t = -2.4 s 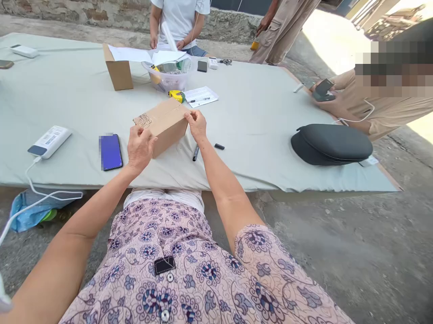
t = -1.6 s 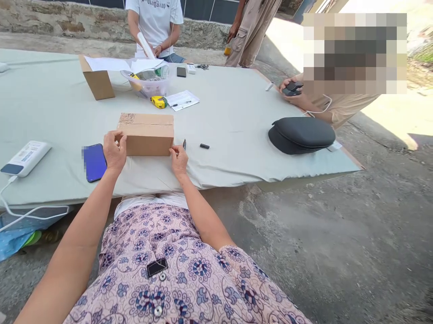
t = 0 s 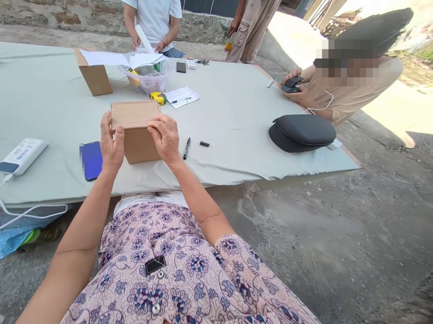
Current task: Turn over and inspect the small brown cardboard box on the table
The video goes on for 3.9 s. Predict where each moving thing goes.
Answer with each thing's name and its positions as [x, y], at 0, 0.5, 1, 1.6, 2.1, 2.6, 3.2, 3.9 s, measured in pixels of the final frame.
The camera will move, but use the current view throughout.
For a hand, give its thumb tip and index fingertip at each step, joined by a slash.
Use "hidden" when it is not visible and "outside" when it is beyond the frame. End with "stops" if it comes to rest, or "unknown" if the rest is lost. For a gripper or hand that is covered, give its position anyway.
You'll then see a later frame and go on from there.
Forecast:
left hand: [122, 127]/[111, 112] [120, 123]/[114, 114] [99, 130]/[100, 124] [96, 139]/[86, 133] [123, 126]/[110, 120] [124, 139]/[115, 128] [130, 139]/[124, 129] [135, 139]/[125, 129]
right hand: [149, 126]/[144, 124] [156, 133]/[159, 124] [155, 147]/[159, 138] [156, 143]/[157, 135] [159, 140]/[158, 135] [166, 134]/[164, 135] [165, 138]/[162, 139] [167, 138]/[162, 138]

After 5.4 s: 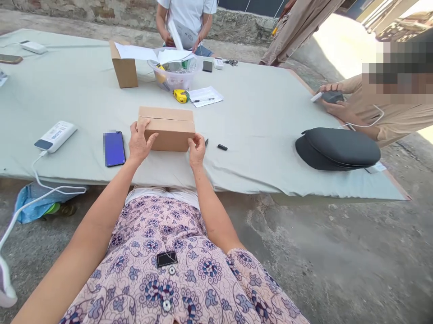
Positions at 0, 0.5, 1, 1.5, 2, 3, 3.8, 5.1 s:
small brown cardboard box: [166, 129] [173, 124] [177, 127] [178, 124] [175, 122] [170, 130] [167, 131] [160, 128]
left hand: [159, 133]/[149, 122] [154, 136]/[149, 126] [148, 143]/[147, 136] [182, 129]/[183, 119] [177, 128]/[175, 117] [148, 129]/[143, 134] [154, 124]/[146, 112] [141, 141]/[143, 128]
right hand: [189, 140]/[190, 137] [199, 141]/[199, 135] [188, 130]/[184, 125] [189, 131]/[184, 127] [191, 139]/[190, 139] [188, 137]/[189, 135] [174, 147]/[189, 128] [176, 156]/[177, 148]

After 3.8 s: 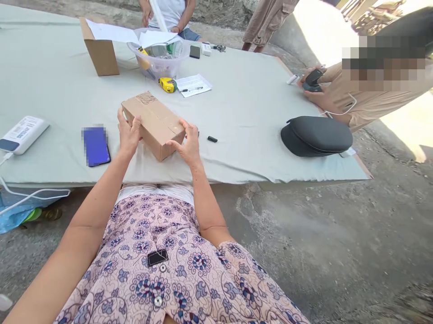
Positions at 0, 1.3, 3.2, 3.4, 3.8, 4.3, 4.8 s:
left hand: [138, 117]/[128, 104] [124, 137]/[126, 122] [135, 140]/[133, 135] [135, 139]/[133, 135] [146, 136]/[143, 127] [137, 135]/[140, 134] [128, 138]/[141, 137]
right hand: [163, 142]/[177, 121] [165, 151]/[165, 142] [176, 140]/[169, 137] [175, 140]/[168, 139] [174, 143]/[167, 137] [166, 148]/[167, 140] [171, 144]/[166, 138]

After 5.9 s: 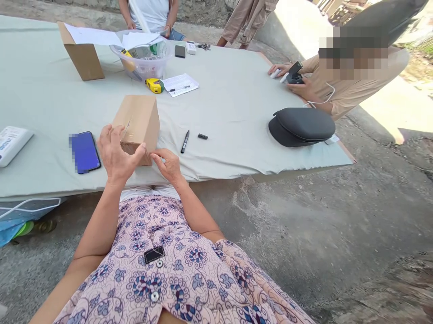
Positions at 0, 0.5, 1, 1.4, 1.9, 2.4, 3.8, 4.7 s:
small brown cardboard box: [137, 127] [150, 134] [141, 136] [142, 137] [142, 137] [143, 136] [146, 131] [144, 135]
left hand: [142, 146]/[126, 129] [146, 167]/[143, 140] [124, 151]/[113, 131] [134, 149]/[110, 129] [136, 146]/[112, 130] [129, 142]/[106, 125] [139, 149]/[110, 131] [127, 145]/[115, 134]
right hand: [152, 153]/[150, 153] [167, 138]/[187, 116] [171, 135]/[174, 128] [155, 142]/[177, 123] [152, 143]/[174, 122] [172, 136]/[177, 127] [154, 144]/[179, 127] [172, 140]/[172, 134]

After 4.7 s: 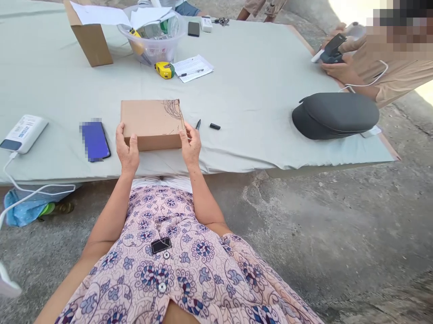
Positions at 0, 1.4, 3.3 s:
left hand: [134, 135]/[122, 123] [127, 141]/[120, 131] [127, 132]/[118, 132]
right hand: [181, 130]/[181, 123] [184, 124]/[184, 107] [170, 113]/[175, 96]

